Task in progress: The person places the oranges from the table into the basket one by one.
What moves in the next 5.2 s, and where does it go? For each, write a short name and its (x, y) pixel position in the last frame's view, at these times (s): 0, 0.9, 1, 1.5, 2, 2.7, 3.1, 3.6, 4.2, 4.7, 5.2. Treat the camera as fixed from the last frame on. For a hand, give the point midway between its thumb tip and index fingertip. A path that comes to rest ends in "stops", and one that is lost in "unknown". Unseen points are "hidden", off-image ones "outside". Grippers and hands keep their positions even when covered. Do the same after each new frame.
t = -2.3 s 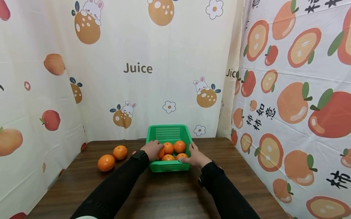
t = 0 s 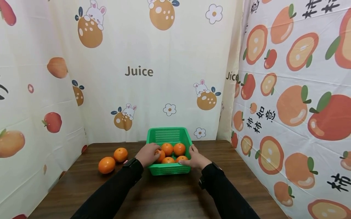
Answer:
orange: (106, 165) (106, 165) (106, 165) (106, 165) hidden hidden (108, 165) (109, 167) (112, 166) stops
left hand: (160, 154) (153, 158) (151, 158) (140, 155) (115, 155) (109, 161) (111, 163) (113, 165) (116, 163) (119, 167) (119, 168)

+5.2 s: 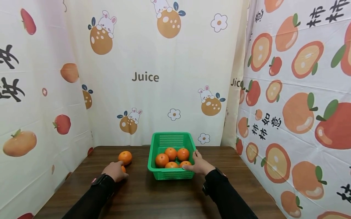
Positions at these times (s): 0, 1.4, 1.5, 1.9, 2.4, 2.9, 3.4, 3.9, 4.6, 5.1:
orange: (118, 170) (118, 172) (118, 171) (119, 170) (118, 162) (121, 157) (126, 155) (129, 154) (134, 151) (139, 149)
left hand: (124, 171) (124, 172) (124, 171) (124, 170) (124, 161) (128, 158) (132, 155) (133, 155) (139, 152) (144, 148)

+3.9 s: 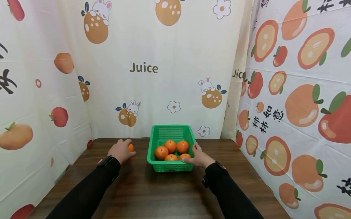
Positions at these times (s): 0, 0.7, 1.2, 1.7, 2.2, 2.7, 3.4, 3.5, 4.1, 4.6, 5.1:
orange: (127, 148) (132, 144) (138, 143) (141, 142) (147, 138) (153, 135) (158, 135) (158, 136) (160, 137) stops
left hand: (132, 148) (138, 145) (143, 142) (146, 140) (153, 136) (158, 133) (160, 135) (161, 136) (163, 139) stops

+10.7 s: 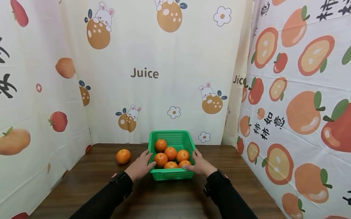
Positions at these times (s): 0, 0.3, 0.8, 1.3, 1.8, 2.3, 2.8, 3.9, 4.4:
orange: (123, 156) (123, 156) (123, 156) (123, 156) (123, 156) hidden hidden (126, 165) (126, 168)
left hand: (153, 160) (153, 160) (153, 161) (154, 163) (147, 158) (134, 153) (132, 153) (132, 165) (133, 167)

